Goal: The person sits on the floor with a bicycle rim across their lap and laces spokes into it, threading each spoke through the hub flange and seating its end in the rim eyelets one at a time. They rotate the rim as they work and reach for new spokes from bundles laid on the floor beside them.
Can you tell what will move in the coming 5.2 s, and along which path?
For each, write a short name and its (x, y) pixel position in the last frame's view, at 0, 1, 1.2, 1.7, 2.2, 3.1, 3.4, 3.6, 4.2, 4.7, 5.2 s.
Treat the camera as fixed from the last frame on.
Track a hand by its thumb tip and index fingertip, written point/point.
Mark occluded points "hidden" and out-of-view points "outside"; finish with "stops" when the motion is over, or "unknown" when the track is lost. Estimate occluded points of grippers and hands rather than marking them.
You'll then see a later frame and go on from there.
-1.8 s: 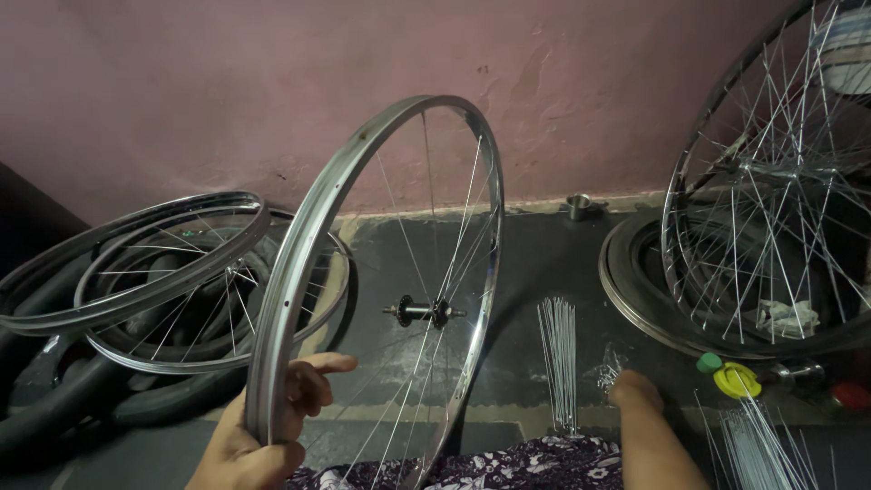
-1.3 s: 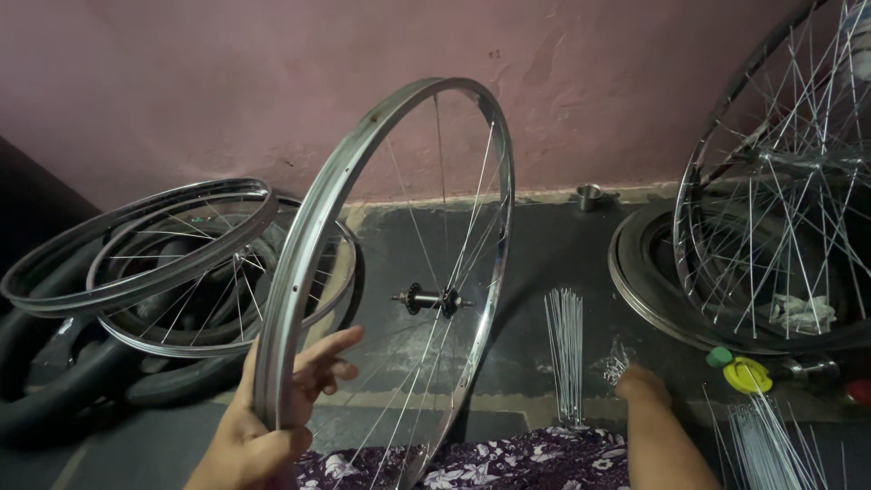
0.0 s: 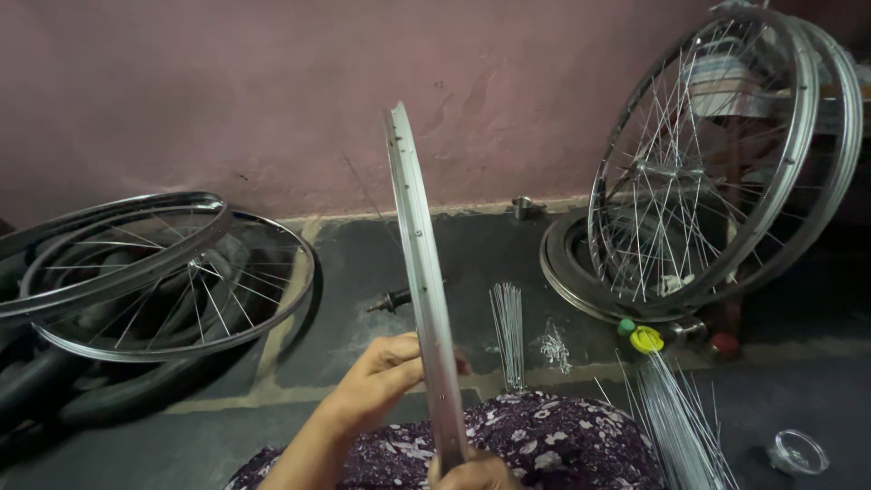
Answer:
partly laced silver bicycle rim with black hub: (423, 289) (393, 296) (388, 298) (424, 298) (422, 299) (420, 297) (421, 296) (420, 295) (410, 301) stops
left hand: (430, 364)/(451, 367) (432, 378)/(436, 380) (427, 358)/(432, 366) (443, 362)/(448, 365) (440, 340)/(448, 342) (448, 325)/(458, 320) (445, 323)/(458, 318) (445, 322)/(458, 317) (438, 334)/(450, 326) (436, 337)/(455, 334) (433, 336)/(452, 332)
right hand: outside outside outside outside/(493, 487) (511, 363)/(504, 339) (462, 346)/(459, 327) (460, 348)/(458, 323) (458, 341)/(459, 319) (453, 379)/(440, 344) (522, 393)/(495, 315) (654, 368)/(549, 289)

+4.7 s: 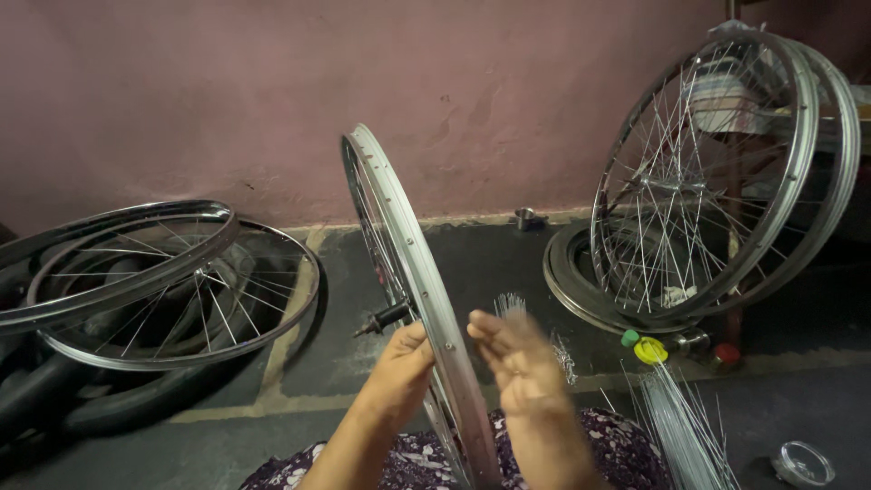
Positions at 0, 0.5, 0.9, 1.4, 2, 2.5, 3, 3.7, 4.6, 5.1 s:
partly laced silver bicycle rim with black hub: (419, 302) (418, 303) (415, 305) (418, 304) (416, 305) (380, 295) (367, 293) (366, 298) (377, 301) (349, 296)
left hand: (438, 338)/(456, 336) (436, 338)/(454, 335) (435, 340)/(453, 339) (439, 342)/(456, 344) (438, 344)/(457, 346) (354, 320)/(372, 303) (307, 355)/(309, 305) (311, 407)/(306, 360) (352, 344)/(373, 301) (274, 448)/(269, 413)
right hand: (524, 386)/(498, 314) (646, 364)/(547, 293) (501, 479)/(534, 359) (448, 477)/(486, 406) (446, 476)/(470, 405) (362, 484)/(369, 407) (418, 354)/(422, 323) (386, 288)/(379, 287) (387, 311)/(381, 307) (529, 327)/(529, 317)

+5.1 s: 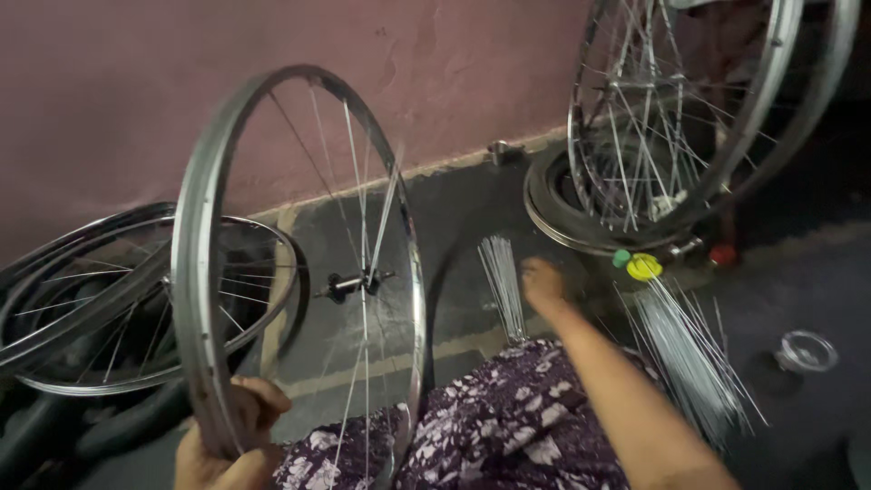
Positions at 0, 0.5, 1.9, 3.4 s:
partly laced silver bicycle rim with black hub: (313, 279) (304, 276) (362, 265) (369, 269)
left hand: (266, 445)/(254, 413) (245, 447)/(230, 424) (375, 387)/(372, 340) (401, 314)/(423, 325)
right hand: (521, 266)/(520, 256) (554, 327)/(560, 312) (513, 354)/(513, 351) (455, 461)/(453, 458)

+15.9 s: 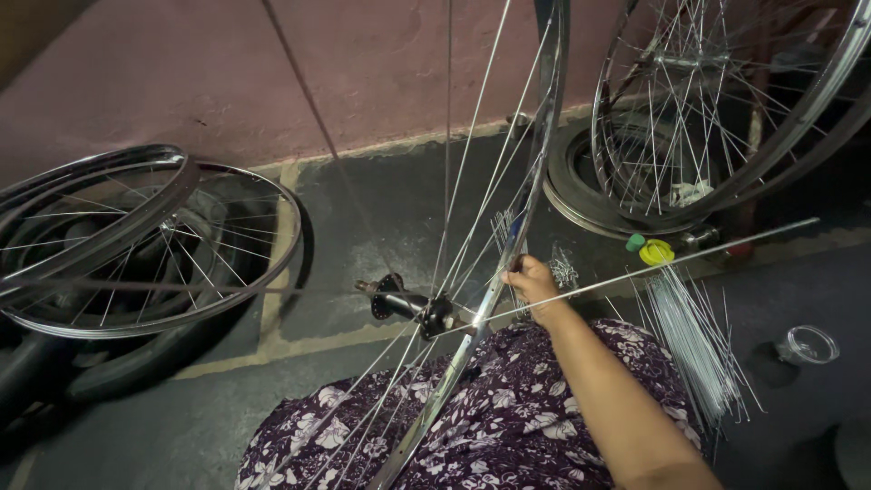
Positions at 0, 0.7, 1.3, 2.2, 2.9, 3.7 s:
partly laced silver bicycle rim with black hub: hidden (355, 268) (314, 257) (378, 239) (413, 217) (424, 221)
right hand: (502, 275)/(504, 266) (516, 281)/(514, 278) (501, 285)/(503, 278) (473, 305)/(470, 309) (507, 393)/(509, 388) (484, 410)/(483, 409)

